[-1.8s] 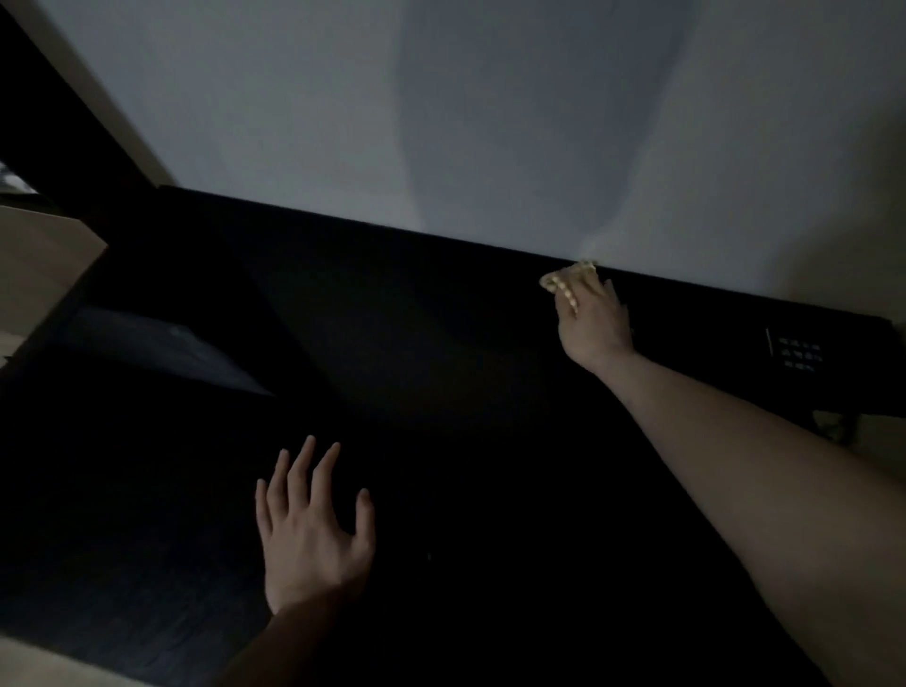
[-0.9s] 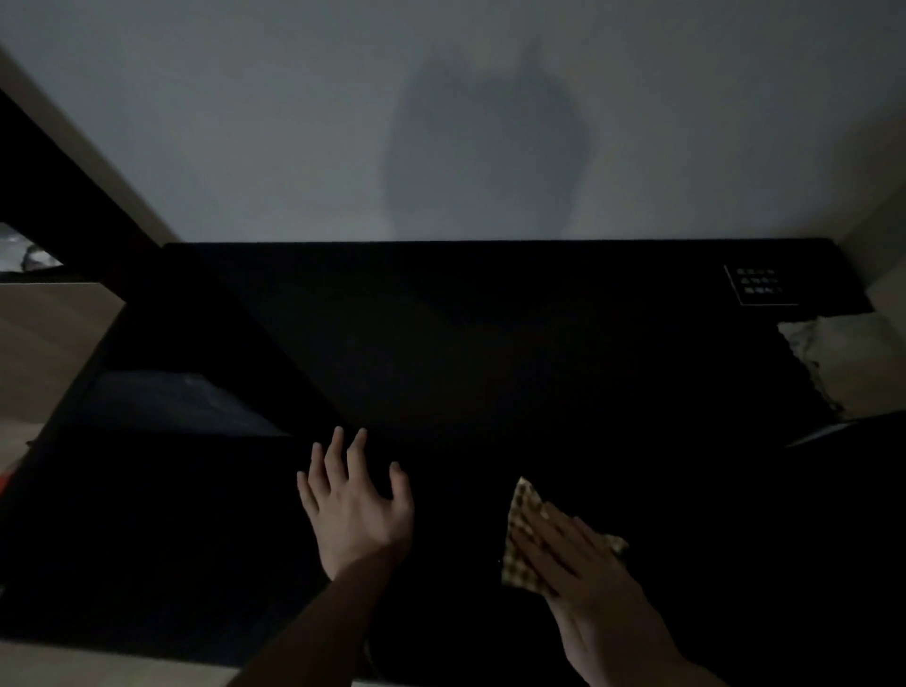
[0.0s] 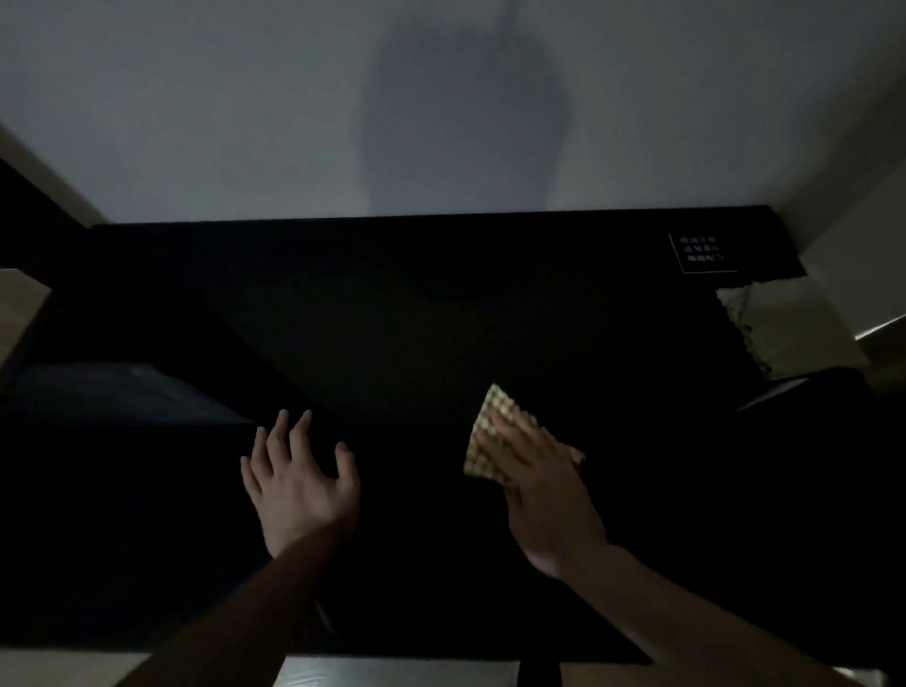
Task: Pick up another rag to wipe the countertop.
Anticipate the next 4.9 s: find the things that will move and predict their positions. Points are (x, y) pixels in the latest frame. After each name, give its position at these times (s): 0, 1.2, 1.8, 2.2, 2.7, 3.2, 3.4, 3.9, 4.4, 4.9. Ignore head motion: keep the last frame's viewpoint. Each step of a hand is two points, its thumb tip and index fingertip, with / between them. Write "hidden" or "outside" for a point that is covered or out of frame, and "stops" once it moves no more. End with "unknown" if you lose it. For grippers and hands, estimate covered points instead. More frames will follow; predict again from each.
yellow checkered rag: (507, 436) (535, 310) (555, 503) (528, 387) (588, 540) (604, 255) (588, 216) (611, 339) (650, 476) (659, 318)
right hand: (502, 477)/(475, 431) (529, 350)/(509, 317) (543, 552)/(519, 496) (512, 414)/(511, 368) (586, 568)/(561, 521) (614, 268)/(608, 249) (598, 222)/(592, 210) (604, 365)/(590, 339) (657, 503)/(631, 460) (645, 338)/(638, 307)

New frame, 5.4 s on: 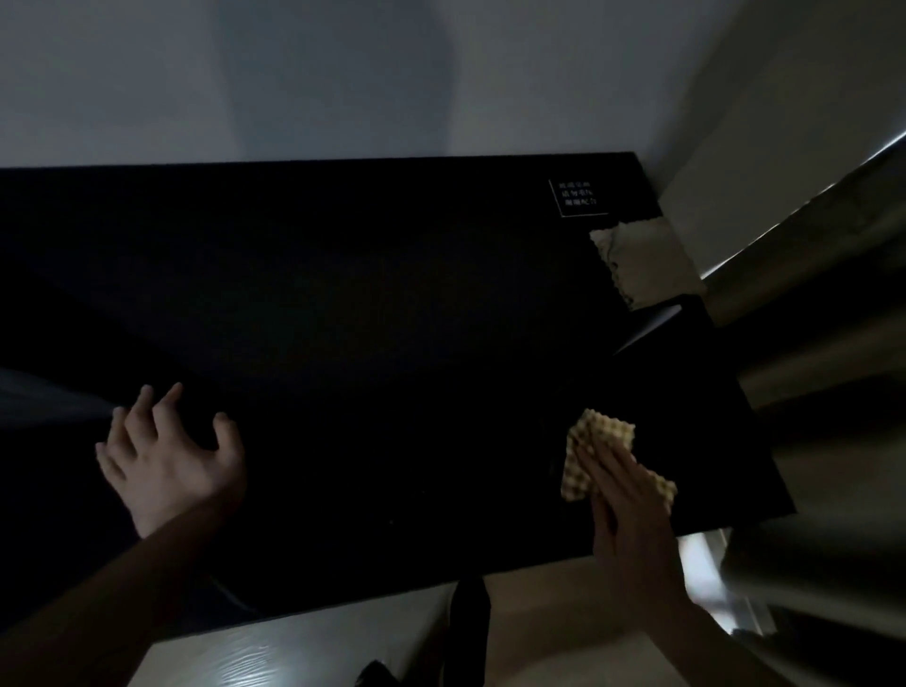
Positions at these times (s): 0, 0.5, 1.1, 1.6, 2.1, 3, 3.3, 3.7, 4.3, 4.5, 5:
yellow checkered rag: (607, 459) (588, 281) (636, 406) (652, 367) (513, 304) (452, 185) (383, 282) (408, 433) (285, 300) (303, 401) (547, 391)
right hand: (597, 490)/(578, 447) (586, 299)/(582, 271) (652, 434)/(631, 395) (639, 391)/(638, 353) (508, 321)/(497, 287) (438, 205)/(440, 181) (370, 311)/(350, 283) (421, 466)/(372, 443) (277, 330)/(258, 293) (303, 447)/(269, 402) (554, 427)/(528, 381)

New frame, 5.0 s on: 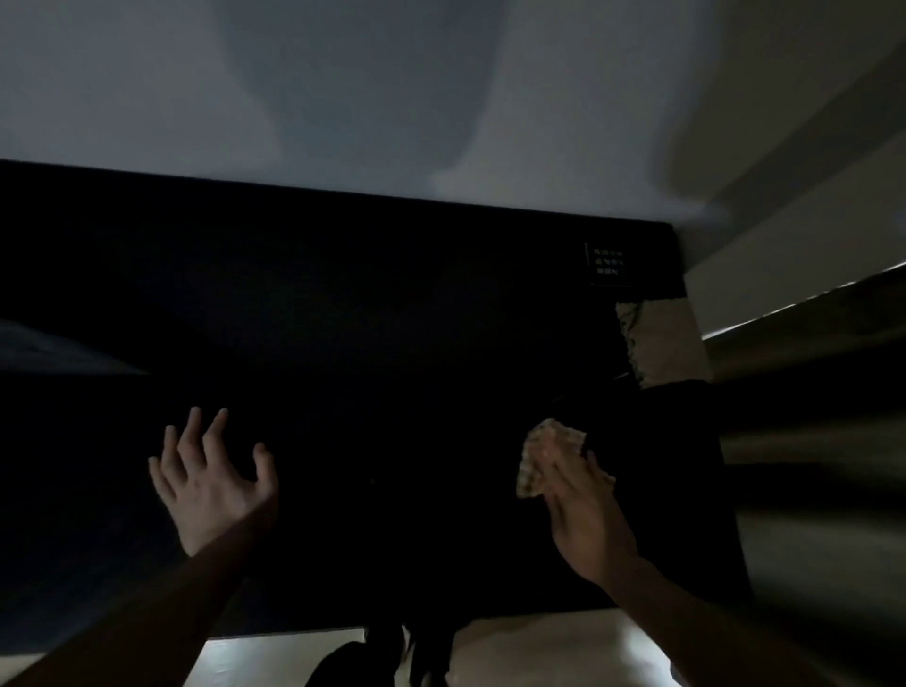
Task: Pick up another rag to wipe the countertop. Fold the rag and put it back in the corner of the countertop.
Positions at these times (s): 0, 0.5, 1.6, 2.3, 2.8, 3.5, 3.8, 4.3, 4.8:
yellow checkered rag: (551, 458) (526, 460) (608, 513) (700, 425) (718, 331) (655, 273) (649, 248) stops
left hand: (261, 449)/(221, 417) (260, 453)/(220, 420) (613, 498)/(591, 482) (774, 379)/(758, 370) (742, 297)/(724, 302) (663, 265)/(634, 259) (651, 258)/(621, 245) (654, 313)/(629, 306) (645, 385)/(638, 351)
right hand: (552, 492)/(535, 445) (488, 470)/(508, 442) (624, 493)/(621, 444) (749, 404)/(747, 360) (762, 329)/(745, 311) (687, 265)/(685, 256) (693, 258)/(690, 245) (682, 339)/(684, 328) (677, 382)/(673, 339)

